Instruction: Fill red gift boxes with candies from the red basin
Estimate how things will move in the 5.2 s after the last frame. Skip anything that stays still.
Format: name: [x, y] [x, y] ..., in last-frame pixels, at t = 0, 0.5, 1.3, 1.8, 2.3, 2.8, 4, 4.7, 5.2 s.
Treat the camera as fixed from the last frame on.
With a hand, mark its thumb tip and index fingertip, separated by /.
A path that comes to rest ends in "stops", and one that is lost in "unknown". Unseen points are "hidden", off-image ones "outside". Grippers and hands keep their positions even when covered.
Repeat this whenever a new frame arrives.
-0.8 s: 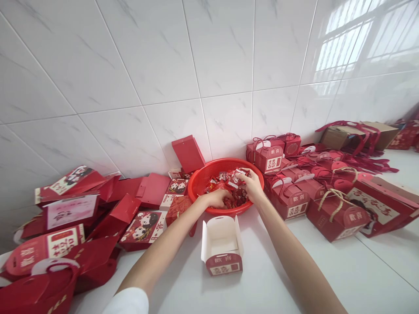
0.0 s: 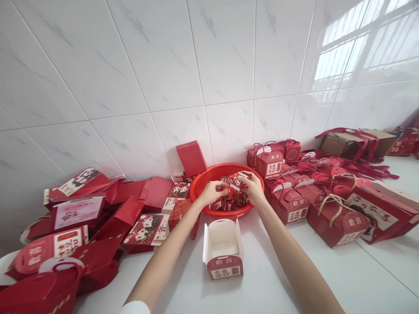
red gift box with cream label: [223, 253] [223, 253] [223, 246] [222, 243] [222, 248] [219, 255] [218, 251] [231, 253] [258, 259]
handful of red wrapped candies: [236, 182] [232, 190] [214, 244] [214, 244] hidden hidden hidden hidden hidden
left hand: [229, 192]/[229, 188] [218, 229]/[220, 228] [205, 236]/[216, 221] [204, 235]/[216, 221] [218, 248]/[226, 220] [220, 255]/[233, 221] [210, 246]/[207, 241] [227, 244]/[225, 238] [245, 249]/[246, 238]
right hand: [238, 176]/[241, 173] [228, 184]/[229, 176] [216, 220]/[210, 219] [230, 230]/[224, 222] [225, 250]/[221, 237] [227, 254]/[218, 250] [219, 245]/[228, 239] [222, 254]/[228, 233] [256, 258]/[256, 243]

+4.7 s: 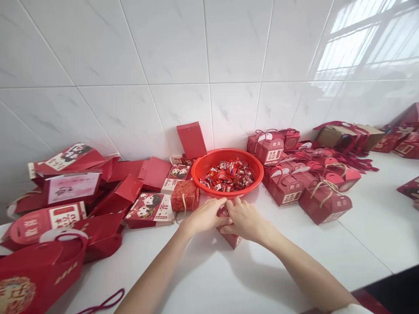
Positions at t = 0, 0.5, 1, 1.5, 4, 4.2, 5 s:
red gift box with cream label: [230, 228] [257, 233] [384, 185] [347, 185] hidden hidden hidden
red gift box with gold emblem and cord handles: outside outside outside outside outside outside [222, 249]
large dark red gift box with round gold emblem: [36, 279] [36, 279] [36, 279] [36, 279] [56, 290] [69, 296] [69, 296]
left hand: [229, 219]/[227, 214] [247, 222]/[247, 214] [238, 216]/[239, 208] [235, 222]/[238, 214] [96, 290]/[96, 281] [109, 296]/[99, 294] [212, 234]/[212, 220]
right hand: [223, 228]/[229, 210] [256, 230]/[256, 218] [378, 179]/[397, 174] [336, 181]/[345, 182] [241, 236]/[239, 243] [240, 237]/[239, 244] [237, 237]/[225, 224]

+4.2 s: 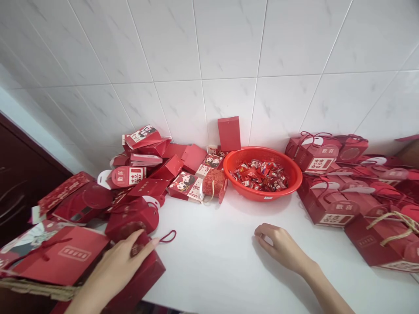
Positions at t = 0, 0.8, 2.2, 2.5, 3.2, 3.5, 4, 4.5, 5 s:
red gift box with gold emblem and cord handles: [139, 269] [240, 237] [254, 232] [254, 232] [257, 224] [260, 221] [255, 220] stops
left hand: [154, 235]/[148, 232] [233, 222]/[235, 210] [239, 233]/[250, 208] [240, 235]/[250, 206] [247, 225]/[245, 199] [244, 218]/[243, 194] [256, 184]/[260, 182] [260, 198]/[273, 176] [269, 192]/[277, 173]
right hand: [260, 235]/[257, 242] [257, 233]/[247, 217] [260, 229]/[258, 220] [266, 221]/[269, 229] [277, 230]/[273, 208] [285, 225]/[279, 205] [278, 161]/[277, 162] stops

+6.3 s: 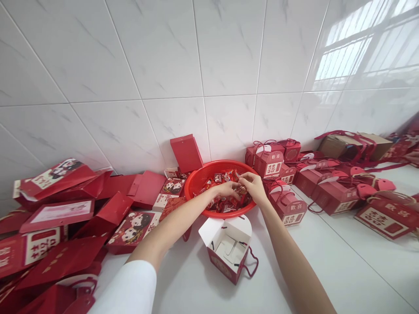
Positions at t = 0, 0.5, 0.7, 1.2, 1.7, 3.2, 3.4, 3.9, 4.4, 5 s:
handful of red wrapped candies: [240, 184] [235, 178] [235, 179] [235, 178] [235, 180] [240, 179] [240, 179] [243, 176] [240, 176] [238, 179]
left hand: [240, 201]/[246, 192] [235, 181]/[235, 169] [231, 181]/[233, 167] [233, 181]/[234, 170] [233, 185]/[235, 177] [234, 202]/[231, 201] [232, 195]/[227, 194] [230, 180]/[230, 182] [236, 183]/[238, 175] [236, 188]/[235, 178]

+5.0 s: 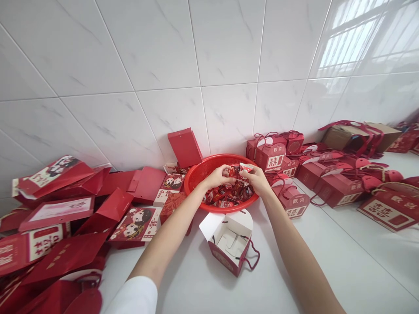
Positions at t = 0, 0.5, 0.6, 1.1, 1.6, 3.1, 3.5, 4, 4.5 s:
handful of red wrapped candies: [239, 173] [245, 174] [245, 174] [245, 173] [246, 172] [244, 173] [232, 222] [232, 251] [232, 251]
left hand: [237, 182]/[236, 172] [226, 207]/[232, 197] [227, 208]/[231, 199] [230, 186]/[232, 183] [232, 176]/[232, 173] [232, 204]/[233, 201] [215, 237]/[217, 222] [211, 252]/[216, 224] [212, 259]/[216, 228]
right hand: [238, 172]/[239, 169] [239, 171]/[240, 168] [239, 171]/[240, 168] [242, 169]/[243, 165] [243, 168]/[244, 165] [241, 171]/[240, 166] [235, 211]/[226, 206] [228, 223]/[217, 215] [248, 226]/[244, 214]

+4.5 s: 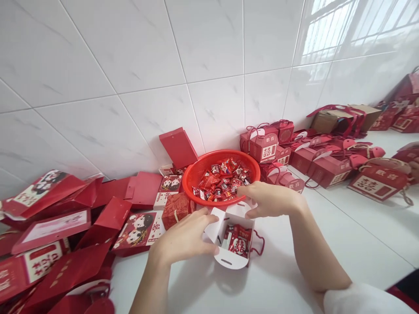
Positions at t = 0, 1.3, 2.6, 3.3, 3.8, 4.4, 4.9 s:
red gift box with gold emblem and cord handles: [234, 240] [242, 240] [240, 234] [246, 238] [246, 233] stops
left hand: [218, 251]/[219, 223] [229, 242]/[242, 242] [236, 237]/[240, 233] [248, 246]/[241, 203] [234, 223]/[240, 209] [227, 225]/[234, 214] [231, 225]/[237, 211]
right hand: [249, 216]/[244, 205] [245, 223]/[239, 215] [255, 221]/[256, 214] [260, 223]/[269, 227] [252, 216]/[251, 208] stops

